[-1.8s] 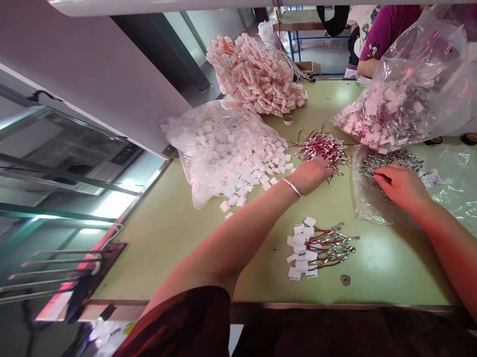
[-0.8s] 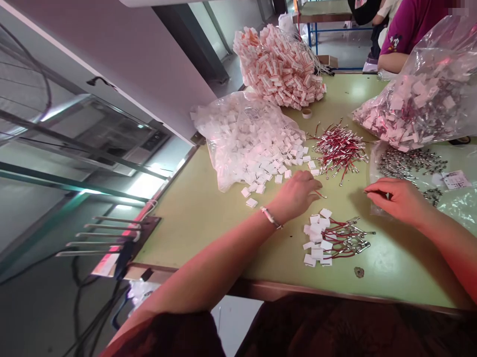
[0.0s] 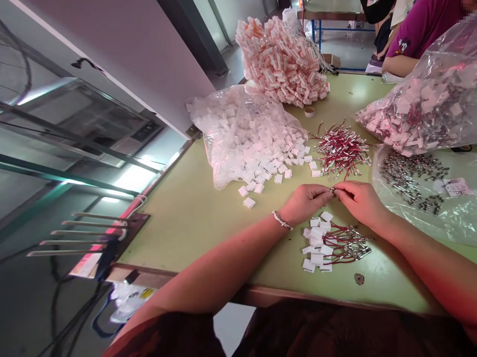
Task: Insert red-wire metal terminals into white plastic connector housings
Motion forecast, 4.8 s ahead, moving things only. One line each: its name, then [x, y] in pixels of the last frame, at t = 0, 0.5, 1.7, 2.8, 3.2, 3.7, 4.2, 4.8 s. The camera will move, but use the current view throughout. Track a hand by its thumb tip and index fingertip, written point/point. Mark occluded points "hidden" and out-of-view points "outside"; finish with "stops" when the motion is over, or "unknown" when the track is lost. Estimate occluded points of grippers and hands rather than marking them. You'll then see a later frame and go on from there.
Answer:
white plastic connector housing: hidden hidden [309, 183] [318, 187] [315, 184] [323, 191] [330, 201] [329, 203]
red wire with metal terminals: [331, 190] [332, 196] [332, 189] [333, 190] [329, 197] [332, 199] [338, 205] [335, 205]
left hand: [332, 194]/[328, 205] [330, 198]/[326, 208] [307, 185]/[311, 183] [320, 186]/[324, 182] [316, 179]/[319, 174] [323, 190]/[324, 184] [332, 204]/[331, 197] [334, 203]/[332, 200]
right hand: [337, 192]/[331, 194] [339, 198]/[332, 203] [340, 194]/[338, 197] [341, 192]/[339, 196] [333, 200]/[334, 206] [334, 202]/[341, 212] stops

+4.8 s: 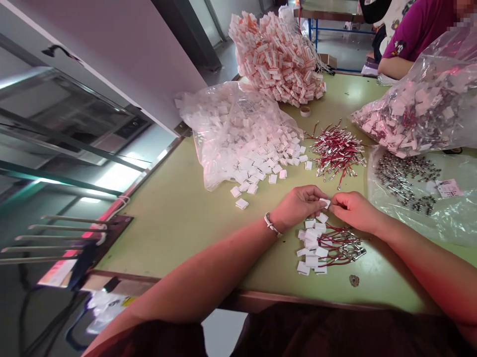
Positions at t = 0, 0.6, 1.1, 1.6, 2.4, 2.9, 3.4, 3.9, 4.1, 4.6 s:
white plastic connector housing: [325, 203] [322, 215] [320, 225] stops
white plastic connector housing: hidden hidden hidden hidden hidden hidden hidden hidden [304, 162] [319, 187]
red wire with metal terminals: [331, 205] [341, 232] [338, 227] stops
red wire with metal terminals: hidden [341, 178] [324, 190] [335, 197] [330, 184] [330, 193] [334, 193] [322, 195] [327, 194] [331, 190]
bunch of red wires with white connectors: [328, 247] [327, 268] stops
left hand: [330, 204]/[327, 201] [330, 231]/[323, 235] [316, 179]/[321, 178] [329, 196]/[332, 188] [327, 190]/[324, 199] [328, 194]/[332, 202] [329, 194]/[329, 190] [310, 162]/[309, 160] [305, 170]/[305, 168] [317, 182]/[318, 181]
right hand: [331, 206]/[336, 214] [347, 177]/[350, 180] [335, 188]/[337, 193] unknown

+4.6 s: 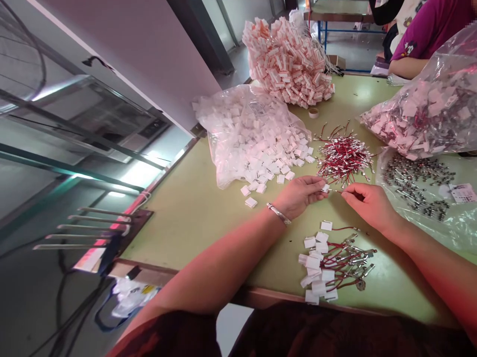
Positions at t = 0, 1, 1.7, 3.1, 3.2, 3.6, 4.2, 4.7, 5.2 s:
white plastic connector housing: [326, 188] [333, 203] [332, 220] stops
red wire with metal terminals: [338, 191] [339, 203] [353, 227] stops
red wire with metal terminals: hidden hidden hidden [336, 158] [336, 159] [337, 159] [349, 177] [351, 179] [348, 190]
left hand: [324, 183]/[325, 183] [340, 205]/[334, 204] [326, 178]/[326, 182] [339, 160]/[340, 160] [341, 161]/[342, 161] [334, 163]/[339, 165] [347, 179]/[344, 187] [347, 182]/[342, 193] [343, 187]/[339, 197]
right hand: [343, 194]/[343, 201] [341, 204]/[342, 212] [393, 178]/[388, 176] [370, 173]/[368, 173] [362, 180]/[361, 181] [358, 187]/[354, 189] [357, 181]/[353, 181] [359, 181]/[353, 181] [351, 194]/[348, 200]

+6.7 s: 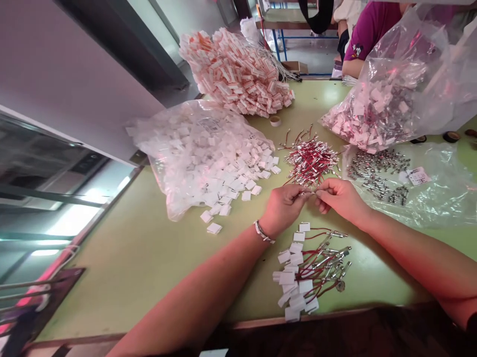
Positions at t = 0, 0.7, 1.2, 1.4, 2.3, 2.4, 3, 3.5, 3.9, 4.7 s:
white plastic connector housing: hidden hidden hidden hidden hidden hidden hidden hidden [255, 191] [271, 189]
red wire with metal terminals: [312, 193] [312, 217] stops
red wire with metal terminals: hidden [307, 184] [317, 190] [320, 199] [312, 207] stops
red wire with metal terminals: hidden hidden hidden hidden [310, 184] [311, 184] [316, 188] [316, 197] [309, 198] [296, 193]
left hand: [309, 194]/[311, 198] [303, 180]/[309, 188] [315, 194]/[315, 207] [315, 203]/[310, 213] [307, 185]/[310, 193] [308, 187]/[312, 195] [313, 190]/[315, 199] [315, 198]/[314, 201] [246, 189]/[249, 196] [272, 193]/[274, 180]
right hand: [312, 192]/[315, 195] [351, 164]/[348, 164] [318, 191]/[317, 199] [321, 199]/[324, 207] [352, 169]/[350, 170] [346, 169]/[345, 169] [318, 190]/[315, 194] [318, 199]/[320, 205] [312, 200]/[313, 201] [304, 193]/[304, 197]

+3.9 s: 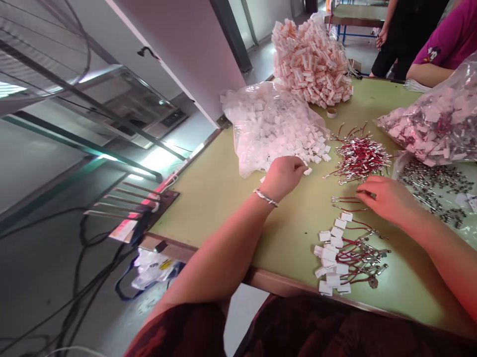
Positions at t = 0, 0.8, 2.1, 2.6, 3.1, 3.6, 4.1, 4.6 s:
white plastic connector housing: [308, 172] [321, 174] [341, 204] [347, 215] stops
white plastic connector housing: hidden hidden hidden [300, 172] [313, 179] [330, 189] [333, 193] [336, 200]
red wire with metal terminals: [350, 201] [350, 201] hidden [344, 201] [341, 191] [341, 192] [344, 193] [342, 201]
red wire with metal terminals: [355, 192] [346, 184] [347, 204] [368, 225] stops
left hand: [304, 168]/[305, 175] [324, 178]/[328, 166] [349, 214]/[336, 208] [302, 170]/[296, 173] [314, 176]/[316, 171] [332, 184]/[333, 184] [338, 191]/[333, 191] [343, 197]/[338, 196]
right hand: [358, 194]/[357, 196] [354, 185]/[351, 189] [352, 205]/[355, 212] [351, 205]/[350, 208] [349, 197]/[349, 199] [347, 194]/[347, 204] [349, 192]/[355, 202] [346, 198]/[351, 207]

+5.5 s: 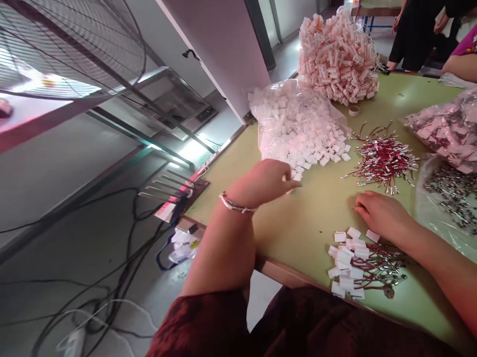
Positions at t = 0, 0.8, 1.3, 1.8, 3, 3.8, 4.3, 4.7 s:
white plastic connector housing: [289, 188] [325, 185] [363, 187] [364, 198] [356, 215] [379, 225] stops
white plastic connector housing: hidden hidden [306, 177] [306, 177] [306, 177] [304, 176] [320, 179] [351, 191]
red wire with metal terminals: hidden [372, 192] [373, 187] [373, 200] [363, 213] [400, 236] stops
red wire with metal terminals: hidden hidden hidden hidden hidden hidden [354, 162] [361, 195]
left hand: [307, 188]/[297, 193] [330, 190]/[328, 185] [368, 181]/[365, 185] [367, 194]/[365, 196] [366, 212]/[356, 214] [304, 176]/[315, 173] [322, 180]/[322, 179] [353, 189]/[350, 188]
right hand: [360, 206]/[363, 211] [374, 194]/[369, 195] [374, 192]/[379, 205] [373, 202]/[377, 211] [365, 213]/[373, 222] [368, 205]/[367, 211] [359, 164]/[355, 166] [364, 200]/[364, 208]

